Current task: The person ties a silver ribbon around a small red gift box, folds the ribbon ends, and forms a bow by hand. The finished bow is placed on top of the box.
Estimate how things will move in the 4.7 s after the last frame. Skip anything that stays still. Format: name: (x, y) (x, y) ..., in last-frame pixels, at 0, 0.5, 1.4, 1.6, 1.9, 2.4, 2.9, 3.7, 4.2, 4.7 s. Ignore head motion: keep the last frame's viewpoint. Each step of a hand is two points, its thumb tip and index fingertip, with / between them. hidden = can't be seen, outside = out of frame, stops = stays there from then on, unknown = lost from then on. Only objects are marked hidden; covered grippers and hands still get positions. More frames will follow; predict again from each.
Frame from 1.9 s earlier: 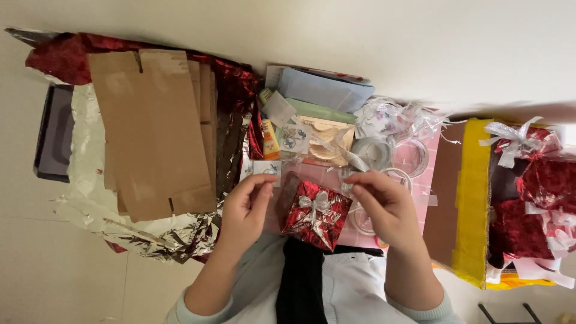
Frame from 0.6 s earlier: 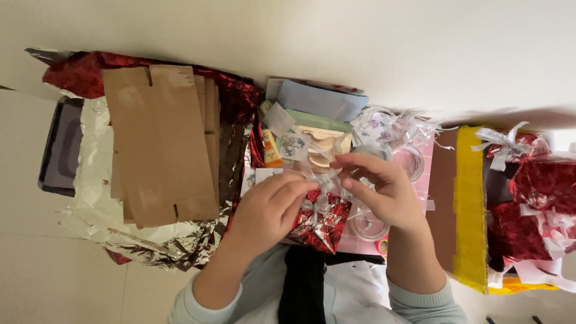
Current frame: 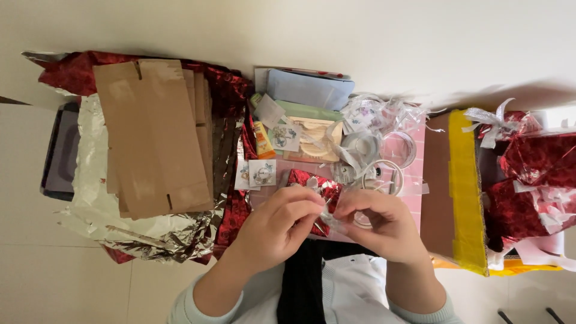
small silver ribbon bow: (329, 219) (336, 216) (311, 211) (310, 207) (311, 202) stops
silver ribbon strip: hidden hidden hidden hidden hidden hidden hidden (352, 203) (352, 203) (369, 198)
left hand: (315, 214)/(318, 206) (329, 225)/(320, 205) (288, 207)/(307, 191) (297, 202)/(304, 190) (304, 203)/(302, 191) (301, 200)/(298, 176) (297, 211)/(293, 189) (375, 267)/(376, 256) (359, 254)/(361, 242) (353, 224)/(361, 219)
right hand: (340, 224)/(340, 215) (351, 228)/(363, 215) (321, 211)/(328, 204) (321, 206)/(329, 204) (318, 201)/(325, 200) (315, 200)/(321, 198) (334, 200)/(338, 195) (400, 251)/(402, 249) (404, 252)/(405, 245) (389, 251)/(392, 240)

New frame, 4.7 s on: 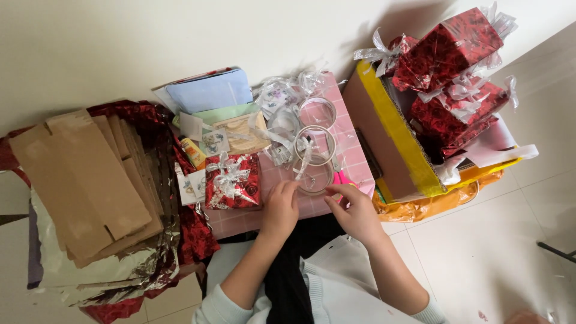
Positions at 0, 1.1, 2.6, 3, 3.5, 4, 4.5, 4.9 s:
silver ribbon strip: (303, 164) (274, 228) (269, 258) (270, 238) (270, 239) (265, 243) stops
left hand: (295, 192)/(300, 185) (257, 235)/(253, 223) (262, 253)/(268, 246) (251, 255)/(261, 268) (253, 236)/(274, 233) (259, 242)/(271, 234) (255, 249)/(264, 238) (253, 255)/(265, 242)
right hand: (326, 199)/(326, 188) (276, 241)/(278, 241) (271, 259)/(263, 261) (264, 252)/(274, 203) (274, 241)/(272, 241) (267, 257)/(264, 255) (275, 244)/(272, 239) (273, 237)/(269, 232)

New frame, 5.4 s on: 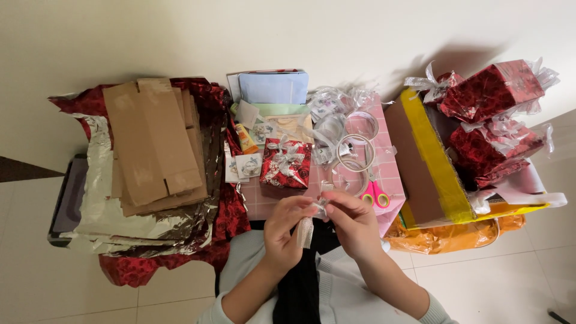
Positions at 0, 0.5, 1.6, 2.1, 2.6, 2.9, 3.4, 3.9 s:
silver ribbon strip: (315, 214) (314, 205) (320, 209) (326, 199) (327, 214) (326, 221) (327, 234) (330, 223)
left hand: (306, 218)/(315, 208) (291, 208)/(304, 207) (291, 206)/(304, 202) (293, 205)/(293, 189) (313, 215)/(316, 213) (308, 231)/(308, 222) (305, 242)/(296, 247) (308, 243)/(304, 248)
right hand: (327, 209)/(324, 195) (345, 200)/(343, 184) (328, 205)/(345, 175) (345, 199)/(364, 176) (348, 211)/(353, 196) (347, 219)/(346, 216) (352, 228)/(350, 231) (354, 206)/(353, 211)

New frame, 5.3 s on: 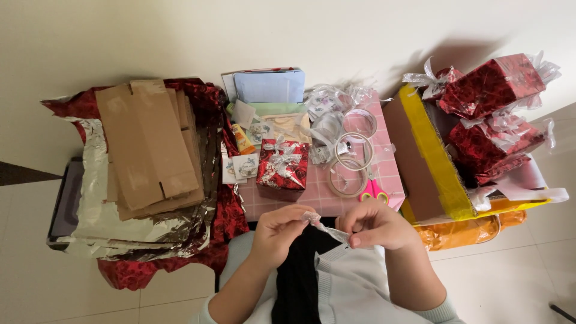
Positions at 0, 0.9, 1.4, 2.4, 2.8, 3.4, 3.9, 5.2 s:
silver ribbon strip: (322, 227) (315, 231) (327, 223) (319, 207) (317, 206) (324, 207) (322, 213) (330, 209)
left hand: (308, 219)/(315, 220) (298, 227)/(303, 230) (314, 229)/(319, 224) (308, 215)/(313, 207) (313, 212)/(306, 209) (319, 213)/(307, 198) (320, 215)/(314, 210) (323, 214)/(318, 200)
right hand: (353, 243)/(351, 241) (338, 232)/(336, 235) (338, 225)/(332, 223) (325, 215)/(331, 212) (332, 214)/(329, 214) (334, 208)/(333, 207) (332, 214)/(326, 216) (337, 213)/(337, 206)

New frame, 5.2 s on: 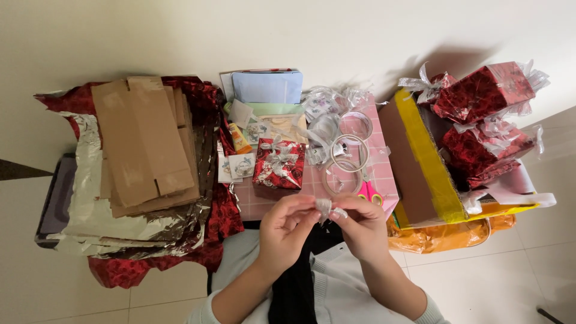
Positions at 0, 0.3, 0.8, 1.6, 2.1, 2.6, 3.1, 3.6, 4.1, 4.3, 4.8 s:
silver ribbon strip: (326, 210) (326, 207) (323, 206) (325, 208) (325, 210) (324, 204) (324, 216) (328, 215) (325, 215) (328, 216) (334, 219)
left hand: (318, 215)/(313, 201) (318, 214)/(307, 207) (317, 212)/(310, 206) (314, 214)/(317, 206) (315, 215)/(310, 210) (316, 212)/(310, 207) (318, 215)/(318, 210) (321, 219)/(325, 217) (322, 214)/(325, 210) (326, 217)/(328, 207) (328, 217)/(331, 208)
right hand: (332, 214)/(332, 207) (330, 212)/(334, 207) (327, 214)/(328, 207) (322, 218)/(321, 208) (325, 217)/(332, 206) (328, 213)/(330, 209) (332, 217)/(324, 219) (331, 217)/(343, 189) (333, 215)/(335, 216) (334, 218)/(333, 228) (335, 219)/(338, 212)

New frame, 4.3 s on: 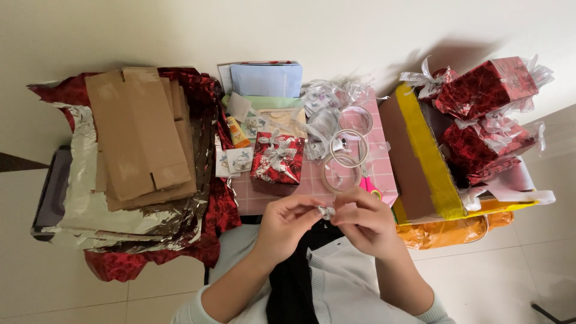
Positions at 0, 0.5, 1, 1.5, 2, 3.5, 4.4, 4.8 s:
silver ribbon strip: (326, 212) (332, 215) (327, 212) (330, 213) (328, 211) (327, 220) (333, 220) (327, 224)
left hand: (324, 213)/(326, 203) (326, 213)/(329, 205) (325, 210)/(328, 202) (322, 210)/(329, 208) (319, 212)/(318, 208) (320, 227)/(319, 214) (326, 222)/(330, 213) (315, 222)/(320, 219)
right hand: (332, 214)/(331, 224) (333, 215)/(336, 208) (332, 211)/(330, 215) (334, 211)/(332, 205) (333, 210)/(334, 210) (335, 216)/(345, 225) (333, 221)/(342, 219) (328, 226)/(336, 221)

